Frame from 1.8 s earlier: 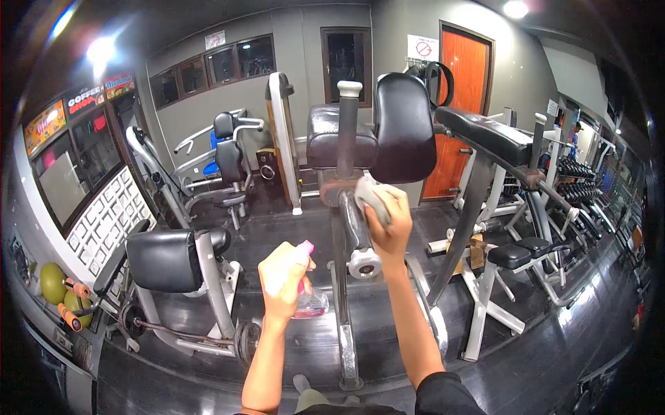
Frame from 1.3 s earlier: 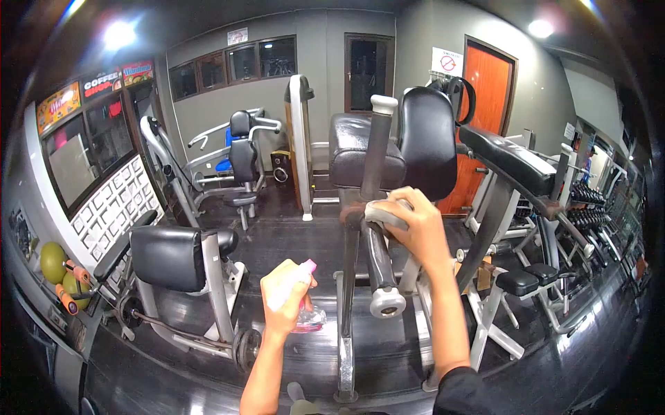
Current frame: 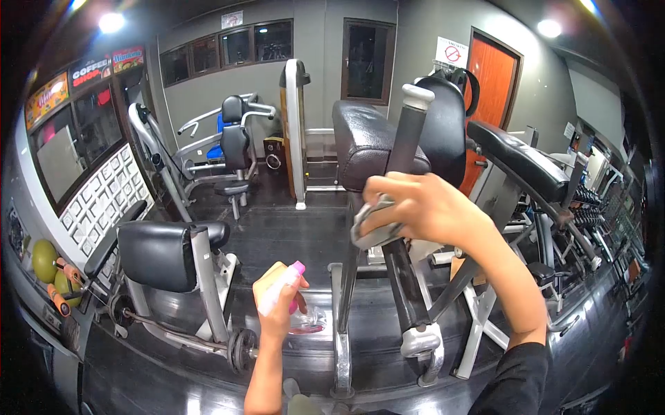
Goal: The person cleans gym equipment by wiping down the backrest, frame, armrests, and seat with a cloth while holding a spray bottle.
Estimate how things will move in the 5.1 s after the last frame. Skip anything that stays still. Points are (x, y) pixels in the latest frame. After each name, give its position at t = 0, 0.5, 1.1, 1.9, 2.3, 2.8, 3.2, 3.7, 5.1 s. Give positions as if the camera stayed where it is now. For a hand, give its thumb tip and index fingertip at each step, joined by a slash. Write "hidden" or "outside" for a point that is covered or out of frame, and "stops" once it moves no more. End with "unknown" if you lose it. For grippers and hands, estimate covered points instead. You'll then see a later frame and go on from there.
clear spray bottle with pink nozzle: (299, 305) (313, 318) (323, 328) (330, 333) (314, 341) (308, 347) (304, 345) (318, 346) (341, 354)
gray cleaning cloth: (372, 226) (412, 246) (412, 241) (441, 308) (371, 246) (422, 263) (385, 330) (415, 337) (429, 335)
left hand: (295, 278)/(304, 287) (311, 290)/(319, 297) (322, 301)/(329, 305) (333, 304)/(340, 306) (315, 314)/(323, 315) (308, 320)/(317, 323) (299, 318)/(313, 323) (315, 317)/(326, 322) (344, 329)/(350, 332)
right hand: (396, 235)/(372, 231) (399, 253)/(410, 242) (404, 244)/(406, 231) (427, 314)/(401, 309) (370, 257)/(373, 241) (397, 235)/(395, 219) (401, 286)/(411, 260) (422, 328)/(425, 304) (419, 339)/(412, 340)

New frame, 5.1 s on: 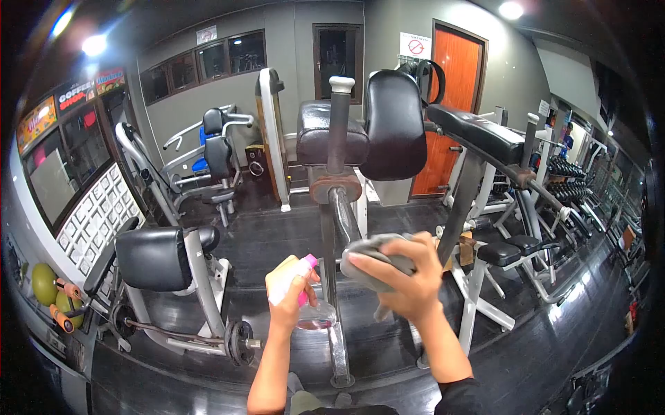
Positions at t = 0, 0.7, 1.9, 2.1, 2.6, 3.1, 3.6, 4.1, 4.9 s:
clear spray bottle with pink nozzle: (306, 298) (298, 301) (286, 213) (289, 211) (290, 207) (291, 213) (294, 200) (291, 194) (279, 199)
gray cleaning cloth: (372, 266) (373, 259) (320, 174) (318, 176) (350, 182) (382, 189) (369, 174) (341, 155) (300, 160)
left hand: (304, 271)/(314, 280) (293, 275)/(303, 283) (295, 175)/(301, 188) (296, 176)/(304, 185) (289, 174)/(300, 185) (293, 183)/(303, 195) (298, 169)/(307, 176) (293, 163)/(298, 177) (278, 172)/(289, 180)
right hand: (369, 276)/(350, 263) (369, 261)/(366, 237) (331, 172)/(325, 168) (331, 175)/(327, 170) (326, 172)/(326, 166) (371, 178)/(363, 166) (362, 179)/(356, 165) (346, 160)/(328, 143) (307, 181)/(300, 174)

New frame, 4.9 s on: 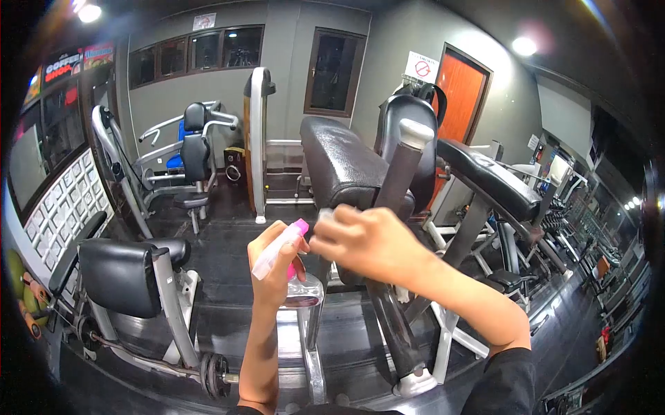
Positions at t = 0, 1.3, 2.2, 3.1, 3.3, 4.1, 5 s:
clear spray bottle with pink nozzle: (294, 273) (316, 282) (333, 262) (307, 272) (300, 276) (310, 282) (313, 234)
gray cleaning cloth: (324, 220) (400, 250) (423, 229) (362, 218) (402, 269) (397, 252) (425, 184)
left hand: (296, 237)/(305, 243) (316, 240)/(327, 258) (364, 223)/(353, 242) (310, 230)/(320, 242) (301, 235)/(312, 247) (321, 247)/(328, 256) (338, 185)/(340, 206)
right hand: (332, 249)/(324, 240) (402, 247)/(396, 230) (412, 233)/(425, 215) (367, 243)/(372, 238) (375, 200)/(379, 196) (395, 257)/(393, 240) (421, 162)/(434, 152)

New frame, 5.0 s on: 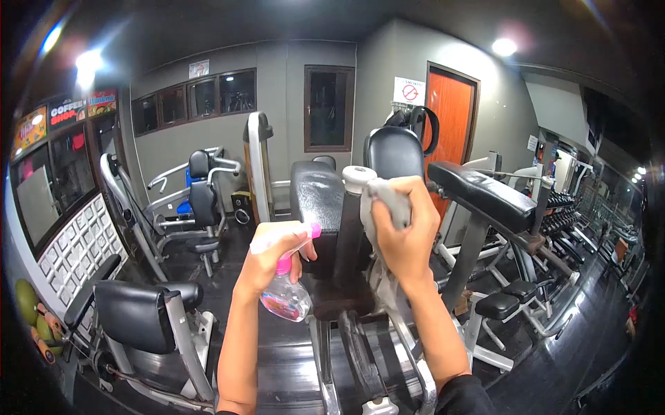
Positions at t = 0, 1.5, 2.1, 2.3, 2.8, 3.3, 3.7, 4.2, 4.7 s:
clear spray bottle with pink nozzle: (284, 278) (282, 274) (283, 274) (283, 274) (284, 285) (283, 340) (310, 382) (419, 387) (437, 350)
gray cleaning cloth: (382, 223) (389, 241) (376, 197) (377, 221) (374, 212) (392, 313) (404, 341) (470, 359) (467, 341)
left hand: (300, 234)/(307, 251) (293, 233)/(304, 255) (291, 235)/(302, 254) (294, 235)/(303, 254) (302, 242)/(309, 258) (292, 315)/(303, 325) (313, 359)/(321, 365) (417, 364)/(418, 364) (432, 330)/(430, 327)
right hand: (376, 202)/(386, 190) (378, 195)/(370, 195) (368, 196)/(364, 171) (370, 202)/(371, 178) (372, 214)/(369, 186) (384, 291)/(381, 274) (402, 332)/(399, 319) (471, 342)/(468, 336) (465, 330)/(466, 322)

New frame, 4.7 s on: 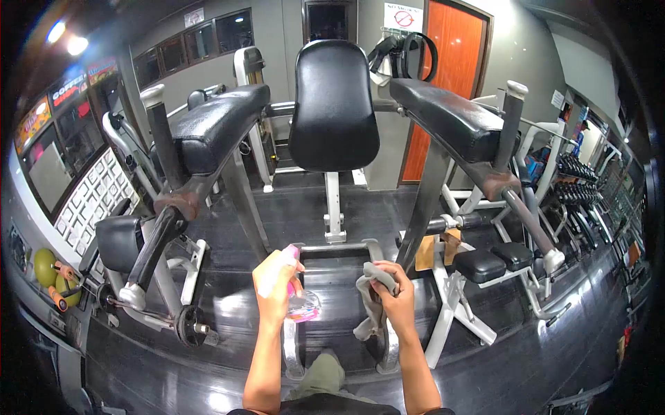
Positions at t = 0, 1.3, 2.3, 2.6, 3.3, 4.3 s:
clear spray bottle with pink nozzle: (297, 290) (275, 115) (267, 118) (268, 120) (265, 123) (267, 126)
gray cleaning cloth: (372, 296) (291, 146) (266, 97) (263, 103) (264, 101) (252, 124)
left hand: (289, 261)/(299, 259) (277, 108)/(275, 112) (271, 112)/(268, 119) (273, 114)/(269, 119) (269, 110)/(263, 126) (265, 112)/(261, 128)
right hand: (373, 280)/(375, 270) (291, 151)/(290, 139) (265, 99)/(268, 91) (261, 110)/(266, 95) (263, 104)/(265, 94) (252, 130)/(252, 111)

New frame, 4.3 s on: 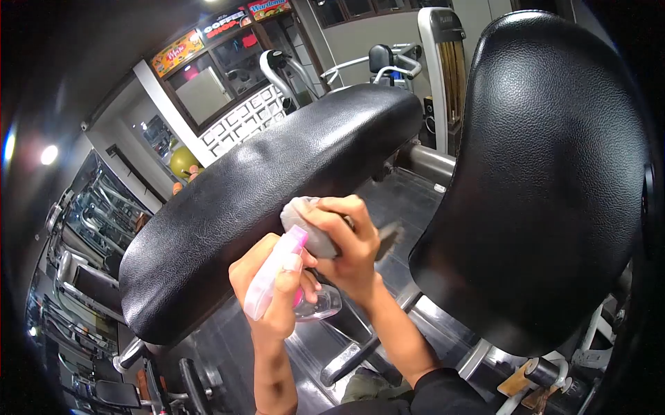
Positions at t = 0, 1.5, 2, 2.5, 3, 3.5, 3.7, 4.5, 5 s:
clear spray bottle with pink nozzle: (296, 285) (210, 385) (203, 407) (201, 411) (225, 388) (328, 283) (333, 267) (314, 270) (287, 312)
gray cleaning cloth: (310, 225) (239, 282) (212, 308) (198, 310) (305, 291) (386, 286) (380, 285) (378, 196) (336, 234)
left hand: (291, 258)/(307, 260) (178, 381)/(201, 364) (173, 405)/(193, 387) (175, 408)/(196, 392) (210, 382)/(228, 368) (340, 263)/(338, 274) (344, 244)/(341, 256) (327, 249)/(329, 262) (283, 297)/(296, 295)
right hand: (321, 226)/(312, 198) (247, 288)/(222, 265) (215, 306)/(189, 290) (205, 310)/(174, 293) (302, 283)/(295, 265) (377, 280)/(393, 265) (372, 281)/(385, 267) (372, 194)/(384, 178) (330, 235)/(335, 218)

